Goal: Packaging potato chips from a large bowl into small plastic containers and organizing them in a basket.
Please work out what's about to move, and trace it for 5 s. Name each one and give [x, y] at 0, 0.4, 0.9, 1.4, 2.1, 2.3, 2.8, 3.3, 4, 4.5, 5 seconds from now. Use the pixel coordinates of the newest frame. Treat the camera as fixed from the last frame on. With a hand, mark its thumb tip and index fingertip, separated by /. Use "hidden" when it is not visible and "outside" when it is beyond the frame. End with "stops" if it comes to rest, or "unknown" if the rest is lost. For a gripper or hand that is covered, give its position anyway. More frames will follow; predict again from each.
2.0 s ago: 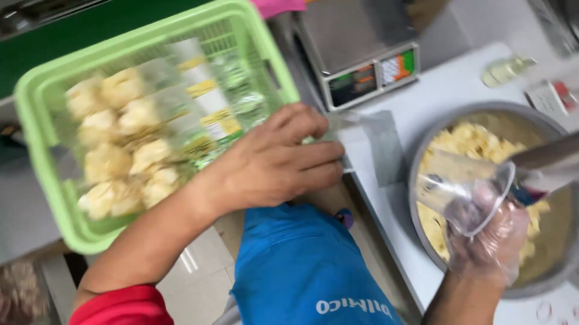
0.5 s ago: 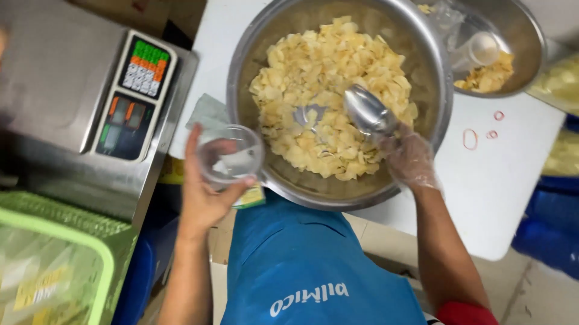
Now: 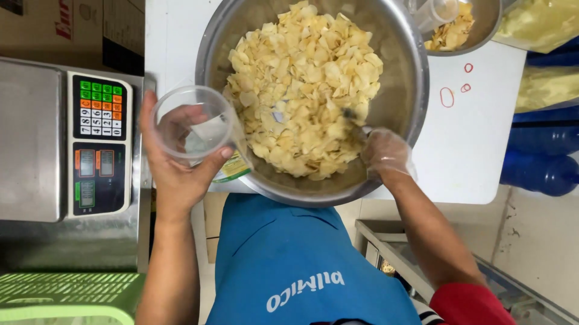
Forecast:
metal scoop: [351, 119] [345, 118] [291, 163] [366, 113] [353, 85] [354, 108] [311, 146] [315, 150] [342, 90] [332, 112] [281, 152]
clear plastic funnel cup: [193, 125] [189, 97] [221, 99] [272, 104] [291, 106] [273, 106] [247, 83] [246, 99] [295, 109] [239, 88] [235, 94]
clear chip pouch with yellow label: [224, 161] [217, 136] [231, 134] [257, 120] [277, 120] [253, 127] [236, 114] [236, 122] [282, 120] [229, 112] [224, 118]
left hand: [230, 148]/[148, 92] [226, 124]/[141, 64] [250, 128]/[178, 67] [276, 131]/[245, 69] [295, 134]/[256, 85] [285, 129]/[221, 79] [270, 110]/[179, 57] [263, 128]/[192, 74] [302, 133]/[261, 79] [260, 117]/[174, 62] [253, 121]/[169, 70]
right hand: [374, 137]/[376, 147] [360, 127]/[366, 142] [311, 155]/[311, 149] [391, 122]/[392, 133] [380, 100]/[392, 97] [376, 112]/[381, 111] [322, 159]/[318, 143] [344, 148]/[333, 143] [385, 84]/[393, 62] [341, 120]/[347, 124] [295, 160]/[288, 159]

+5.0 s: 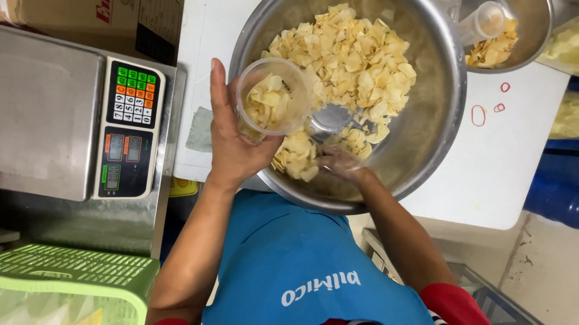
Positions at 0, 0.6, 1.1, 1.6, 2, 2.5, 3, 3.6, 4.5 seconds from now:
metal scoop: [303, 155] [388, 116] [390, 98] [419, 45] [347, 50] [265, 59] [294, 43] [301, 39] [392, 88]
clear plastic funnel cup: [274, 97] [332, 116] [333, 97] [346, 117] [318, 115] [269, 119] [275, 118] [277, 113] [349, 125]
clear chip pouch with yellow label: [260, 119] [314, 127] [317, 109] [327, 125] [300, 124] [246, 135] [245, 133] [246, 126] [222, 114]
left hand: [287, 125]/[214, 67] [326, 133]/[304, 81] [327, 123]/[299, 70] [336, 140]/[307, 72] [311, 141]/[283, 72] [274, 148]/[210, 87] [267, 142]/[208, 95] [267, 142]/[205, 92] [247, 134]/[175, 92]
right hand: [316, 164]/[310, 162] [431, 122]/[425, 108] [425, 101]/[443, 82] [401, 107]/[403, 80] [345, 114]/[352, 112] [279, 101]/[282, 96] [295, 116]/[287, 106] [309, 102]/[299, 98] [373, 135]/[369, 146]

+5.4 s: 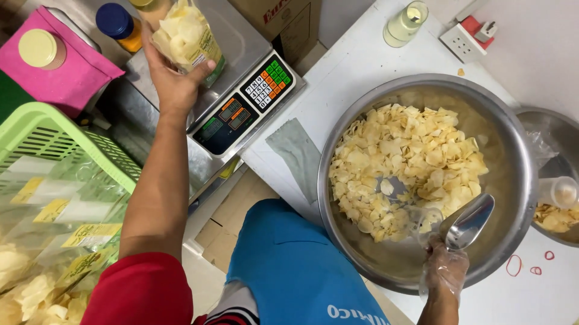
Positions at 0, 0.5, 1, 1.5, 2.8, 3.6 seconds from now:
metal scoop: [468, 222] [466, 224] [463, 224] [488, 227] [420, 222] [417, 233]
clear plastic funnel cup: [422, 226] [421, 228] [417, 228] [428, 236] [431, 245] [403, 260]
clear chip pouch with yellow label: [188, 41] [189, 42] [189, 42] [349, 109] [407, 164] [342, 181]
left hand: [214, 61]/[146, 21] [206, 64]/[129, 12] [217, 57]/[145, 17] [327, 114]/[357, 99] [416, 174]/[442, 168] [329, 188]/[351, 185]
right hand: [434, 238]/[432, 242] [432, 239]/[432, 244] [430, 243]/[426, 244] [444, 244]/[445, 244] [455, 262]/[453, 265] [426, 268]/[430, 264]

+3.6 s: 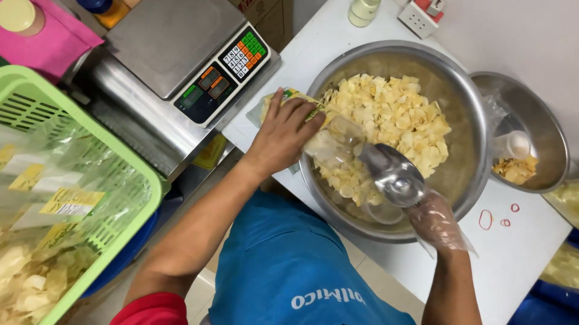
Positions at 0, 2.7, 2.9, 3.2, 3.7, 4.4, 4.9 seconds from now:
metal scoop: [392, 173] hidden [390, 114] [395, 110] [377, 71] [405, 130] [399, 167]
clear plastic funnel cup: [382, 200] hidden [376, 149] [370, 144] [319, 137] [380, 168] [326, 116]
clear chip pouch with yellow label: [318, 128] [67, 240] stops
clear chip pouch with yellow label: hidden hidden hidden outside [274, 137] [361, 186] [329, 150]
left hand: [306, 126]/[324, 114] outside outside outside [262, 151]/[260, 153] [387, 195]/[378, 136] [338, 151]/[313, 81]

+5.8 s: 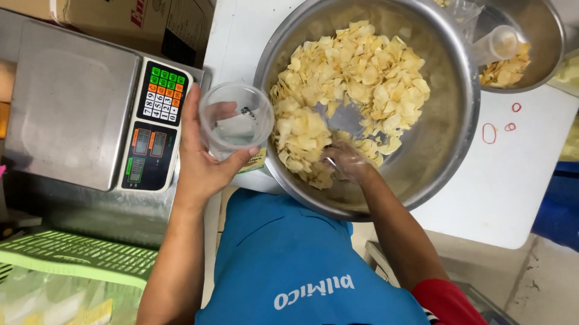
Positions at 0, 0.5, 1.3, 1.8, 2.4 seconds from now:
metal scoop: [312, 149] [421, 136] [414, 100] [358, 134] [313, 163]
clear plastic funnel cup: [236, 117] [336, 118] [341, 123] [276, 115] [279, 117]
clear chip pouch with yellow label: [244, 152] [313, 123] [321, 132] [259, 131] [261, 134]
left hand: [260, 149]/[193, 84] [325, 147]/[328, 83] [335, 150]/[314, 87] [280, 143]/[219, 90] [284, 147]/[228, 97]
right hand: [328, 152]/[326, 157] [457, 148]/[449, 152] [450, 128]/[441, 102] [367, 142]/[375, 140] [328, 183]/[323, 177]

